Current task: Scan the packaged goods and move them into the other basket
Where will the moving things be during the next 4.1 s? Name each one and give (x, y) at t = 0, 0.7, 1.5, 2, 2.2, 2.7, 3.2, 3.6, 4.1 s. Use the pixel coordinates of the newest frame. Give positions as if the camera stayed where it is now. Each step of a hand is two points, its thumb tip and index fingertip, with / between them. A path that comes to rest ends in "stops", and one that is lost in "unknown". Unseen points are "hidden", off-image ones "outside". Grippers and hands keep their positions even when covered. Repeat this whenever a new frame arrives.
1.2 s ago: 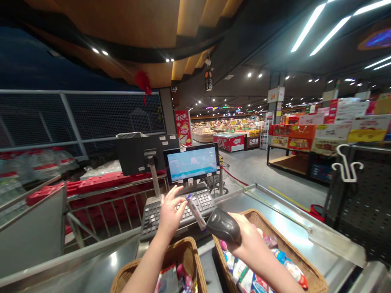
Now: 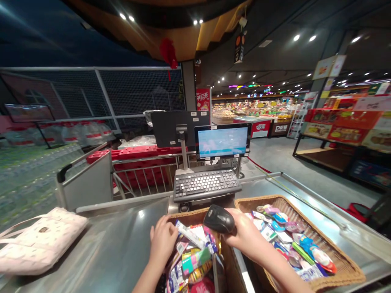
black handheld barcode scanner: (219, 220) (298, 212) (356, 217) (350, 217) (351, 217) (326, 205) (308, 203) (290, 203) (260, 196)
white and purple candy stick pack: (190, 234) (193, 225) hidden hidden hidden hidden hidden hidden hidden
small pink candy bottle: hidden hidden hidden (321, 212) (320, 211) (303, 198) (285, 189) (258, 177) (239, 175)
left hand: (173, 229)/(174, 236) (245, 214)/(244, 207) (310, 222)/(320, 224) unknown
right hand: (228, 233)/(221, 228) (306, 228)/(296, 216) (360, 227)/(346, 212) (359, 232)/(342, 210) (363, 234)/(343, 211) (334, 219)/(321, 203) (317, 217)/(302, 203) (299, 217)/(284, 201) (269, 209)/(260, 198)

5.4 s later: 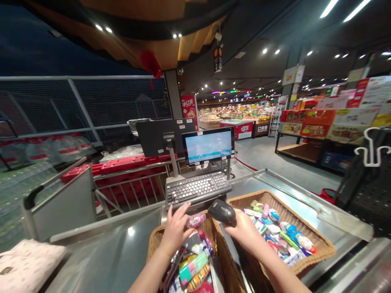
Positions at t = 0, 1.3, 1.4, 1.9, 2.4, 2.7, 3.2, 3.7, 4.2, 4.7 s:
black handheld barcode scanner: (222, 212) (301, 199) (305, 199) (309, 195) (311, 195) (306, 193) (287, 189) (262, 190) (251, 195) (238, 203)
small pink candy bottle: (196, 221) hidden hidden hidden hidden hidden hidden (217, 246) stops
round white and pink candy container: hidden hidden hidden hidden (283, 210) (275, 195) (250, 174) (228, 174) (216, 178) (202, 191)
left hand: (191, 227)/(192, 222) (286, 226)/(289, 218) (292, 228)/(294, 219) (291, 217)/(291, 214) (278, 204)/(283, 205) (265, 190)/(268, 195) (241, 171)/(243, 174) (218, 171)/(220, 176) (206, 175)/(209, 180) (192, 189)/(195, 194)
right hand: (228, 225)/(225, 224) (306, 211)/(301, 207) (310, 210)/(305, 206) (315, 206)/(308, 201) (316, 206)/(308, 200) (311, 204)/(305, 199) (291, 199)/(285, 191) (271, 202)/(260, 191) (260, 207)/(248, 195) (248, 215)/(237, 202)

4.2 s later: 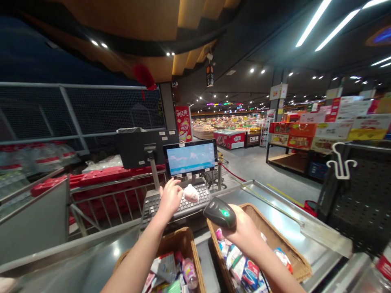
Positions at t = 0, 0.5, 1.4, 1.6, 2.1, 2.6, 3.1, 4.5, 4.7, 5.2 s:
black handheld barcode scanner: (220, 214) (207, 223) (175, 266) (172, 276) (209, 247) (268, 218) (280, 212) (238, 206) (226, 205) (215, 212)
round white and pink candy container: (191, 194) (175, 209) outside outside hidden hidden hidden hidden hidden hidden
pink rectangular candy tin: hidden hidden (248, 227) (248, 227) (248, 227) (248, 227) (248, 227) (203, 197) (195, 198) (183, 201)
left hand: (180, 191)/(184, 196) (164, 206)/(167, 212) outside outside (181, 266)/(182, 263) (243, 235)/(241, 219) (250, 222)/(251, 218) (200, 205)/(201, 202) (191, 207)/(191, 204) (178, 210)/(177, 207)
right hand: (228, 228)/(218, 214) (215, 237)/(206, 222) (185, 283)/(176, 272) (182, 292)/(173, 283) (218, 262)/(212, 256) (273, 231)/(268, 226) (288, 225)/(281, 218) (244, 217)/(236, 204) (232, 218)/(225, 205) (223, 225)/(215, 213)

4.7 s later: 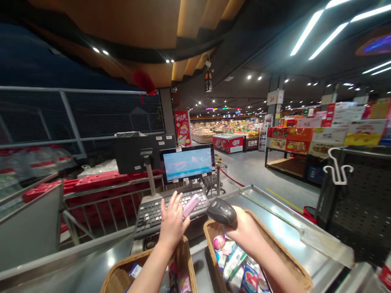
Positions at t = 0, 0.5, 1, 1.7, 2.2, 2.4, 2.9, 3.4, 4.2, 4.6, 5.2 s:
black handheld barcode scanner: (222, 213) (210, 221) (196, 230) (162, 250) (155, 259) (170, 258) (250, 224) (257, 215) (255, 212) (257, 212) (252, 211)
pink rectangular candy tin: (191, 205) (179, 208) (163, 225) outside hidden hidden hidden hidden hidden hidden hidden
left hand: (186, 215)/(187, 212) (172, 219)/(172, 215) (154, 238)/(154, 235) outside outside (155, 278)/(158, 266) (228, 248)/(225, 237) (236, 247)/(237, 239) (241, 253)/(235, 236) (235, 247)/(232, 235) (221, 226)/(223, 217)
right hand: (228, 227)/(221, 213) (218, 235)/(210, 222) (203, 243)/(196, 230) (168, 265)/(163, 252) (162, 275)/(156, 265) (178, 275)/(172, 265) (254, 240)/(250, 235) (263, 228)/(259, 223) (262, 224)/(257, 219) (262, 223)/(258, 219) (256, 223)/(251, 215)

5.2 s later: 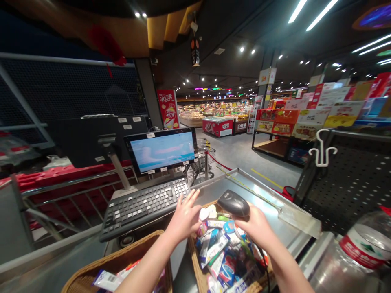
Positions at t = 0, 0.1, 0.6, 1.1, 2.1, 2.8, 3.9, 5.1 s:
black handheld barcode scanner: (233, 204) (233, 205) (232, 207) (227, 215) (183, 238) (148, 273) (250, 221) (253, 217)
flat pink and yellow candy pack: (207, 212) (207, 211) (202, 199) (194, 198) (146, 225) (135, 279) (156, 261) (156, 261)
left hand: (200, 222)/(202, 212) (199, 220)/(201, 209) (193, 209)/(195, 197) (184, 207)/(187, 195) (130, 243)/(134, 226) outside/(122, 287) (219, 261)/(219, 245) (220, 263)/(223, 253)
right hand: (236, 218)/(232, 209) (236, 219)/(232, 209) (235, 222)/(232, 212) (230, 228)/(224, 218) (190, 257)/(180, 240) outside/(151, 290) (255, 235)/(251, 229) (258, 233)/(252, 224)

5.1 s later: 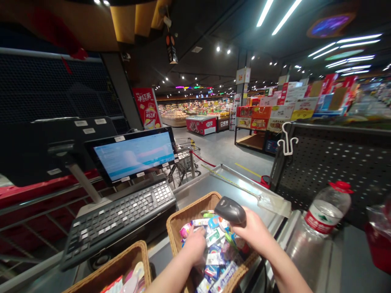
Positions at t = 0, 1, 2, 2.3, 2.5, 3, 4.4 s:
black handheld barcode scanner: (230, 212) (229, 212) (214, 215) (212, 218) (210, 220) (191, 230) outside
white and purple candy stick pack: hidden (205, 213) (185, 206) (181, 206) (177, 208) (150, 224) outside
left hand: (205, 262)/(207, 250) (201, 222)/(200, 226) (181, 207)/(183, 211) (178, 208)/(179, 214) (174, 209)/(176, 214) (152, 222)/(155, 226) outside
right hand: (235, 226)/(230, 218) (236, 226)/(229, 215) (224, 230)/(214, 222) (222, 233)/(211, 225) (220, 235)/(209, 223) (201, 245)/(187, 228) outside

